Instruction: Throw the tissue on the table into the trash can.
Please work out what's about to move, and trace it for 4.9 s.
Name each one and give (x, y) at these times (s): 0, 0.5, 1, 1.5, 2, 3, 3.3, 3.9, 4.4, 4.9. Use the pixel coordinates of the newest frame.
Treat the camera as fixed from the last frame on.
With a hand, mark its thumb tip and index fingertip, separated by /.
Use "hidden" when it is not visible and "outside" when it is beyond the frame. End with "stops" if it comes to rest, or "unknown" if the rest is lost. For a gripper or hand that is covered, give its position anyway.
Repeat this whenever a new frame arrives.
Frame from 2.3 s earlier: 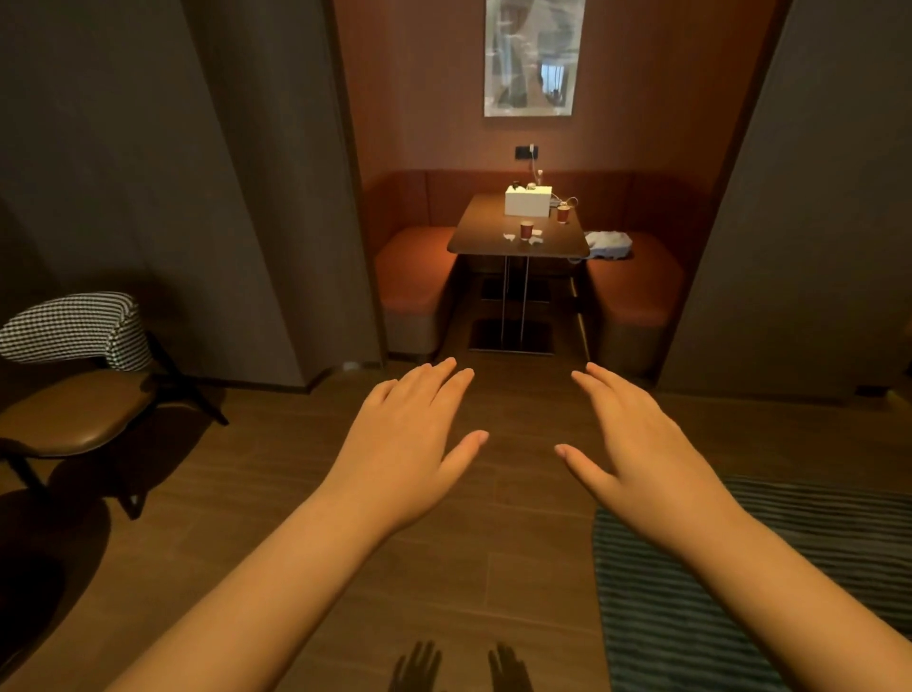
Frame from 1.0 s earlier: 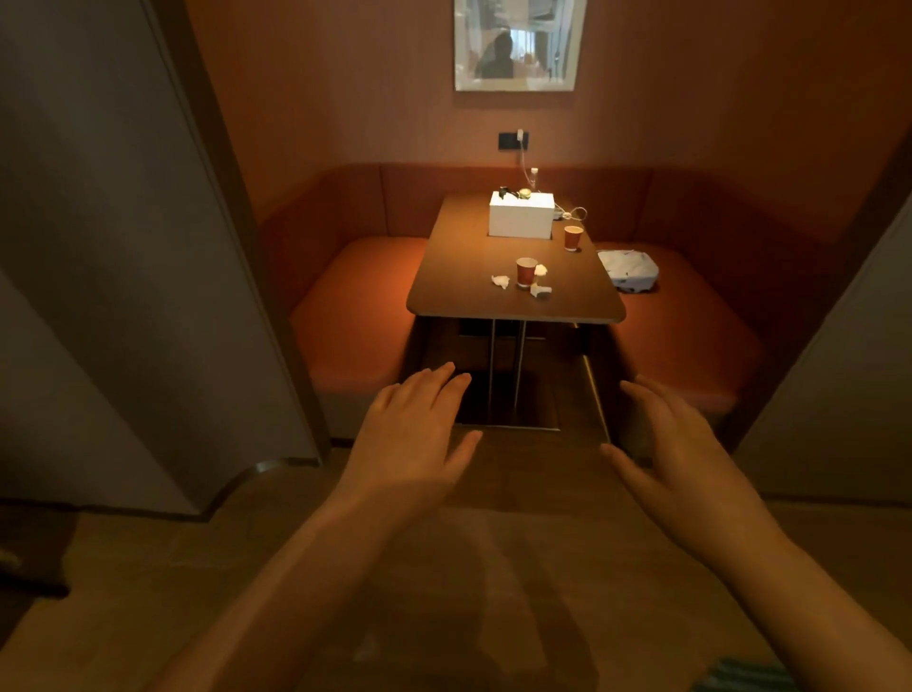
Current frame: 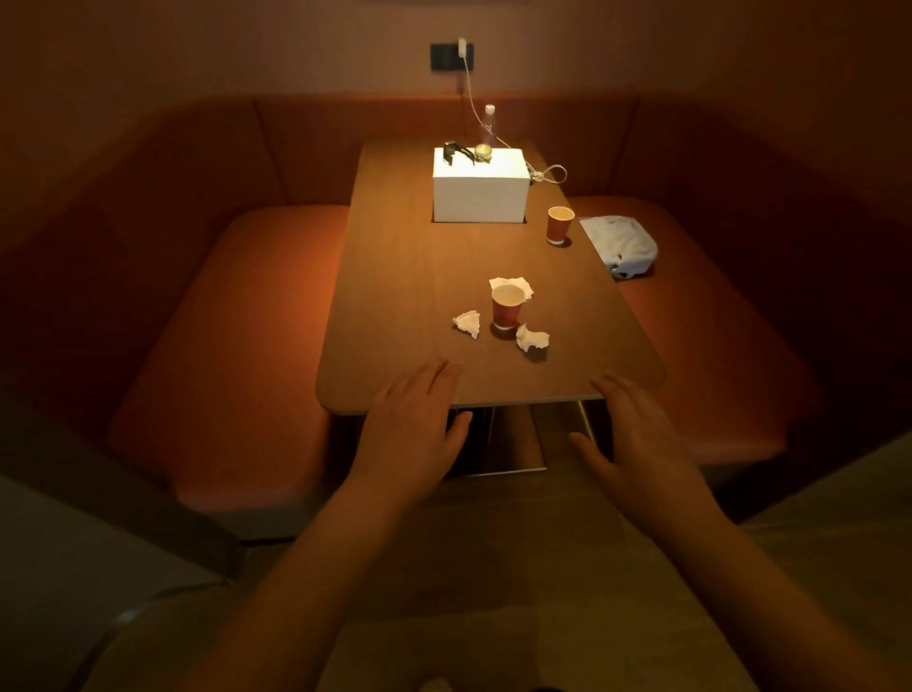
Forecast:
small crumpled white tissue: (467, 322) (467, 322) (467, 322) (471, 321) (472, 323) (629, 315) (856, 475) hidden hidden hidden
crumpled white tissue: (532, 338) (532, 338) (532, 338) (525, 338) (525, 338) (674, 349) outside hidden hidden hidden
left hand: (472, 400)/(461, 347) (470, 333)/(473, 317) (461, 328)/(466, 322) (454, 321)/(460, 316) (457, 317)/(464, 317) (602, 304)/(611, 301) (808, 433)/(822, 433) unknown
right hand: (570, 433)/(591, 369) (554, 343)/(561, 316) (539, 351)/(543, 333) (526, 353)/(533, 339) (529, 346)/(532, 342) (675, 372)/(687, 365) outside unknown

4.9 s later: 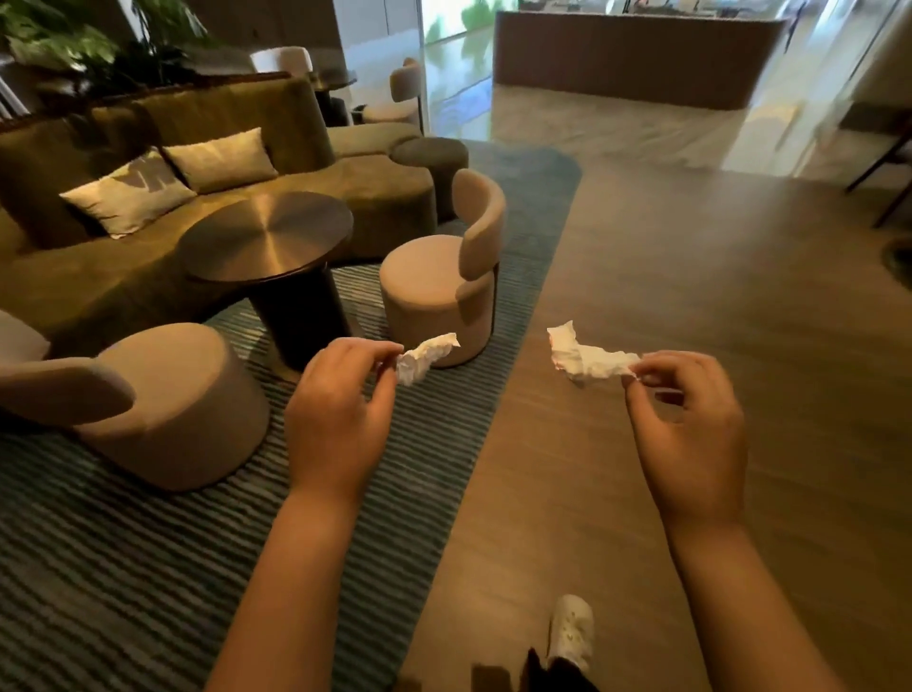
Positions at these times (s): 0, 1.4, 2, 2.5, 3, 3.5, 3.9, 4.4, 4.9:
small crumpled white tissue: (425, 357) (567, 94) (583, 62) (580, 42) (560, 17) (546, 16) (543, 11) (512, 7) outside
crumpled white tissue: (587, 357) (612, 92) (617, 59) (607, 42) (580, 15) (565, 13) (559, 7) (525, 4) (503, 1)
left hand: (390, 369)/(394, 351) (553, 105)/(555, 101) (574, 67)/(574, 68) (571, 48)/(571, 47) (553, 24)/(553, 23) (540, 21)/(541, 19) (537, 16)/(538, 15) (508, 11)/(508, 11) (489, 2)/(488, 2)
right hand: (627, 379)/(629, 365) (629, 109)/(628, 102) (626, 73)/(626, 67) (614, 55)/(615, 50) (587, 26)/(588, 21) (571, 22)/(571, 18) (564, 15)/(564, 12) (530, 9)/(530, 6) (508, 7)/(508, 5)

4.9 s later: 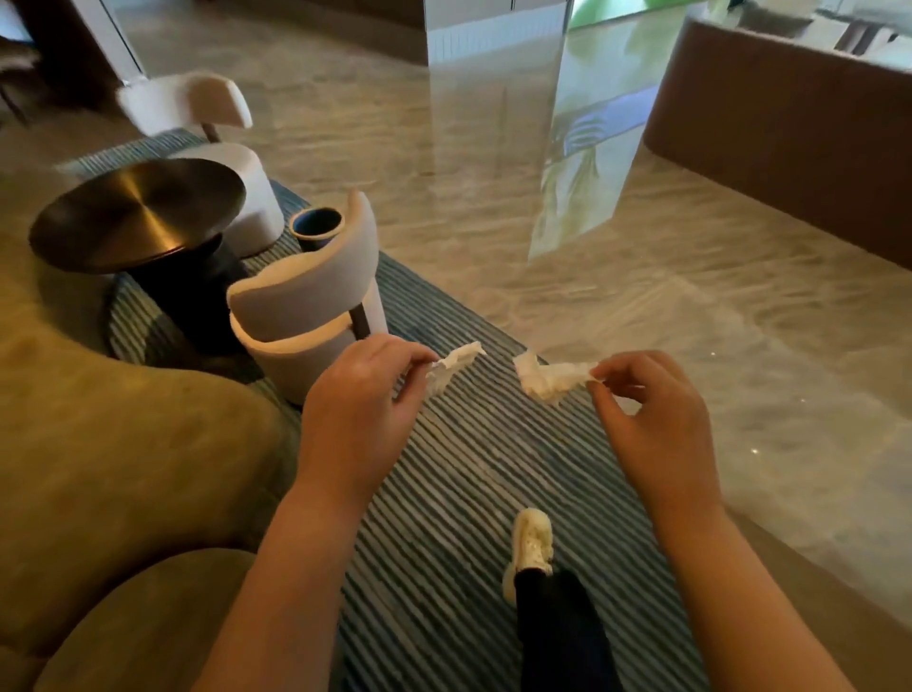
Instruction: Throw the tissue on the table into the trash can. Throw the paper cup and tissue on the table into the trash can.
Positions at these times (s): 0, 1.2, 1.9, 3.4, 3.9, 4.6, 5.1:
small crumpled white tissue: (453, 364) (357, 78) (321, 59) (300, 189) hidden hidden hidden
crumpled white tissue: (550, 378) (399, 82) (353, 64) (311, 188) hidden hidden hidden
left hand: (429, 370)/(432, 359) (347, 82)/(349, 82) (314, 62)/(314, 61) (298, 191)/(299, 193) (284, 153)/(281, 157) outside outside
right hand: (590, 384)/(592, 377) (414, 86)/(411, 78) (366, 66)/(364, 60) (318, 186)/(314, 183) (298, 151)/(293, 150) outside outside

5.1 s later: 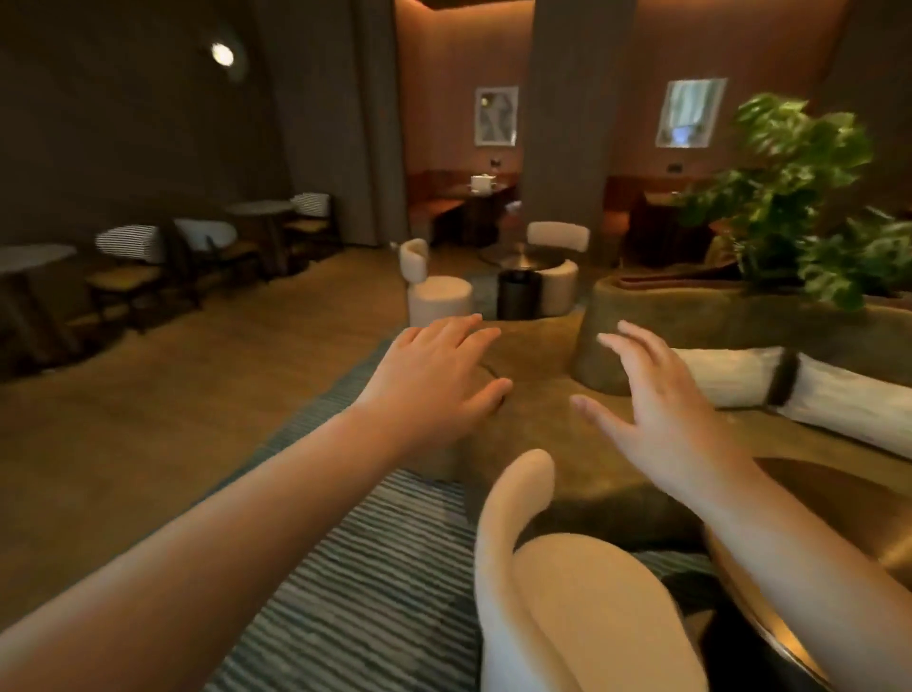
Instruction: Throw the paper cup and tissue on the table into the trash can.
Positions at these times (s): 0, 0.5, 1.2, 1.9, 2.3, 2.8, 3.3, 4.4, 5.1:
left hand: (510, 376)/(503, 315) (42, 334)/(53, 288) (159, 256)/(152, 233) (182, 225)/(175, 214) (217, 211)/(213, 202) (264, 200)/(259, 191) (272, 197)/(269, 191) (314, 181)/(313, 175) (335, 175)/(336, 171)
right hand: (566, 392)/(594, 321) (132, 356)/(164, 297) (198, 256)/(210, 228) (213, 229)/(224, 208) (244, 216)/(259, 203) (293, 202)/(306, 194) (294, 202)/(305, 194) (328, 185)/(337, 180) (345, 180)/(351, 175)

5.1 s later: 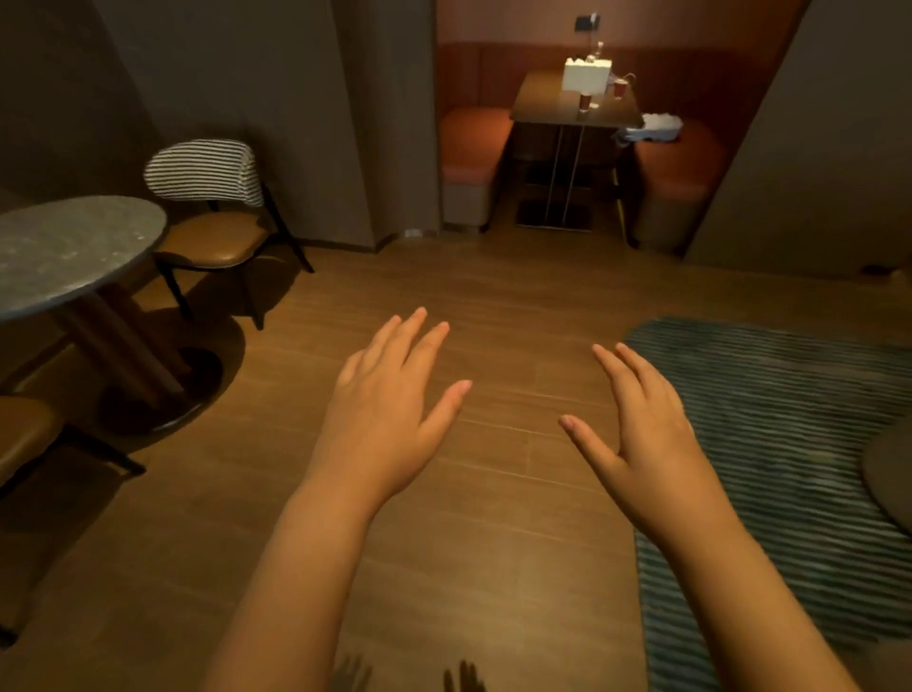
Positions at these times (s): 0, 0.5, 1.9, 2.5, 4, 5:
left hand: (467, 373)/(446, 305) (527, 217)/(516, 181) (528, 86)/(525, 73) (556, 62)/(552, 51) (583, 86)/(573, 80) (591, 100)/(580, 100)
right hand: (560, 413)/(598, 336) (581, 248)/(613, 214) (557, 101)/(573, 87) (581, 77)/(594, 66) (601, 91)/(603, 88) (596, 110)/(594, 108)

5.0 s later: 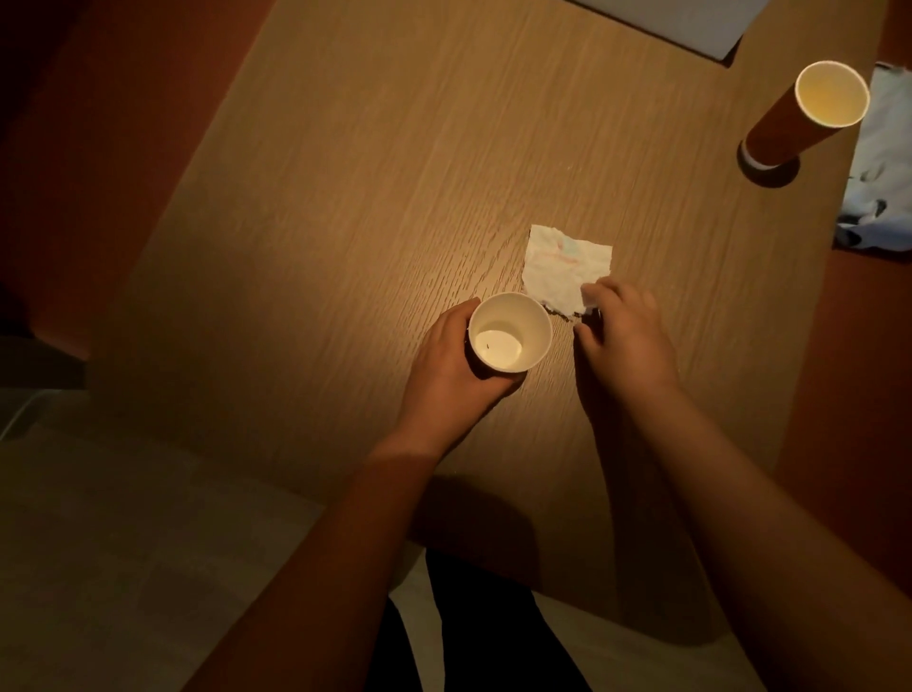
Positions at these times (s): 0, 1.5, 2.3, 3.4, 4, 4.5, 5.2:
empty red paper cup: (509, 335) outside hidden hidden hidden hidden hidden
left hand: (532, 371)/(486, 301) outside unknown

